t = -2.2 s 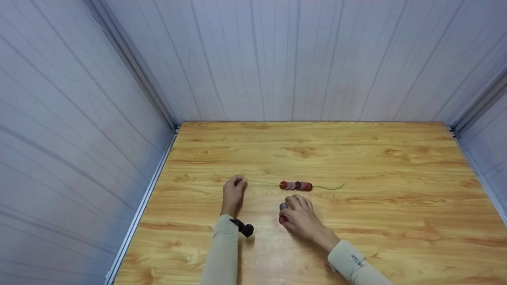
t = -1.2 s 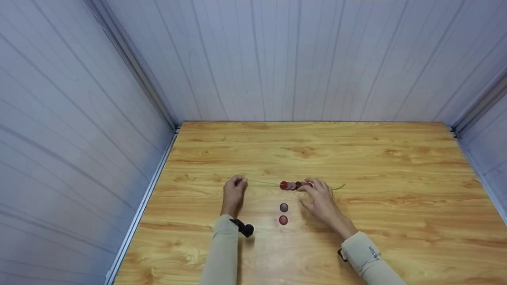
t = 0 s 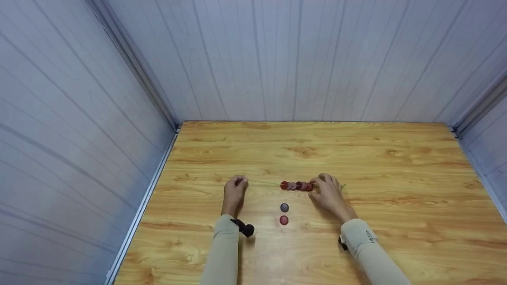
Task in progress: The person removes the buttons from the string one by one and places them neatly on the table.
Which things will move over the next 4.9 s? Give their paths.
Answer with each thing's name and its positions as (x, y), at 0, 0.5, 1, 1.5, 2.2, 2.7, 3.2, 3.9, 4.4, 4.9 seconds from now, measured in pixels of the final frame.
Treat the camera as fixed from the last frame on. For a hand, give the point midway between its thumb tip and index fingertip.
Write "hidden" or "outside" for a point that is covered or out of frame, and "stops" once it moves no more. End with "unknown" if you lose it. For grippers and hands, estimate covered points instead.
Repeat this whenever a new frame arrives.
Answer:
dark purple button: (312, 186) (312, 186) (314, 186) (316, 186) (320, 186) (324, 185) (329, 184) (335, 183) (341, 183) (345, 183)
right hand: (307, 186) (306, 185) (308, 187) (312, 186) (317, 185) (322, 184) (328, 183) (334, 183) (340, 183) (344, 183)

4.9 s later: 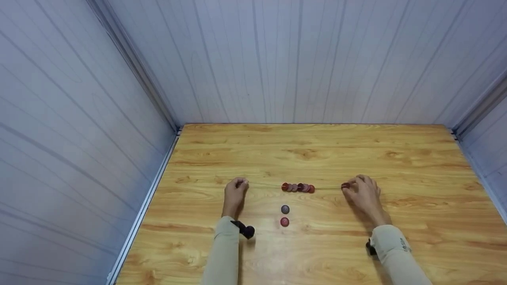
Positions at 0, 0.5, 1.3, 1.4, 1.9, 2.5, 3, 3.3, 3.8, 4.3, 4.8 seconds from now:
dark purple button: (345, 185) (349, 185) (356, 186) (356, 186) (357, 186) (345, 186) (329, 190) (322, 192) (313, 196) (304, 201) (298, 206)
right hand: (344, 185) (348, 184) (354, 185) (355, 185) (355, 186) (342, 186) (327, 190) (320, 191) (310, 195) (302, 201) (296, 205)

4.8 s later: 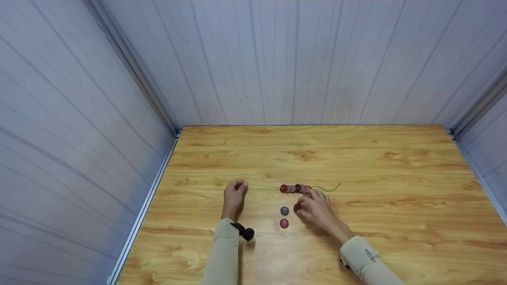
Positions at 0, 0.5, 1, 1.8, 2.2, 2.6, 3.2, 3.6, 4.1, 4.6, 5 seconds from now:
red button: (309, 188) (309, 188) (309, 188) (309, 188) (309, 188) (309, 188) (312, 190) (315, 191) (321, 190) (328, 190) (333, 189)
right hand: (295, 206) (293, 208) (293, 208) (295, 203) (305, 189) (304, 187) (308, 189) (311, 189) (318, 189) (325, 188) (329, 188)

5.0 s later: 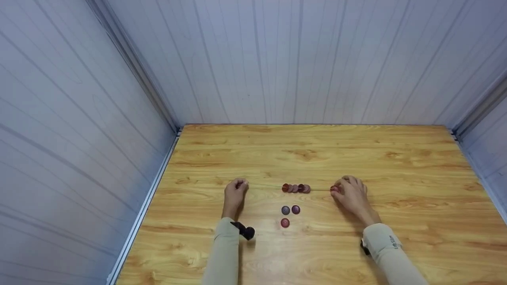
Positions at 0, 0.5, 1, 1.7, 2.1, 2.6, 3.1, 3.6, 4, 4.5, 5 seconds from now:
red button: (334, 188) (340, 188) (346, 188) (353, 188) (356, 187) (358, 188) (349, 189) (336, 192) (325, 197) (312, 206) (302, 213)
right hand: (331, 188) (337, 188) (343, 187) (351, 187) (354, 187) (355, 187) (347, 187) (333, 192) (322, 197) (308, 205) (298, 212)

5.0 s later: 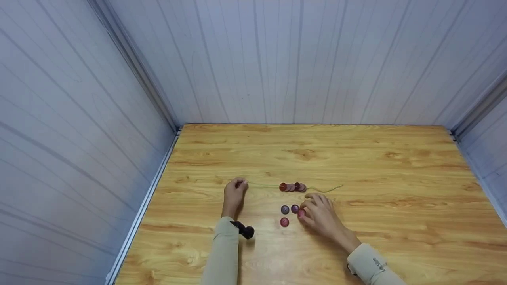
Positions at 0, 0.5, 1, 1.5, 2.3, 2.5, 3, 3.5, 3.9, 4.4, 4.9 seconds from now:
pale pink button: (303, 188) (303, 188) (303, 188) (303, 188) (303, 188) (303, 188) (304, 188) (305, 188) (308, 188) (311, 188) (316, 188)
right hand: (298, 211) (293, 217) (291, 218) (291, 216) (303, 191) (303, 188) (300, 187) (301, 188) (305, 187) (309, 186) (313, 186)

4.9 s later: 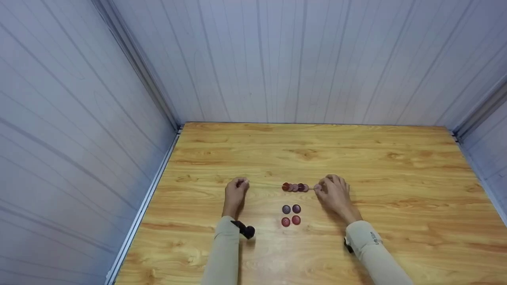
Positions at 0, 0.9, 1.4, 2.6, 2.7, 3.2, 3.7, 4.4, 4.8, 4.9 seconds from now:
pale pink button: (318, 188) (329, 186) (336, 186) (348, 186) (349, 186) (353, 185) (355, 186) (358, 186) (352, 187) (351, 187)
right hand: (315, 186) (326, 184) (333, 183) (347, 184) (348, 184) (351, 184) (353, 184) (356, 184) (350, 184) (349, 183)

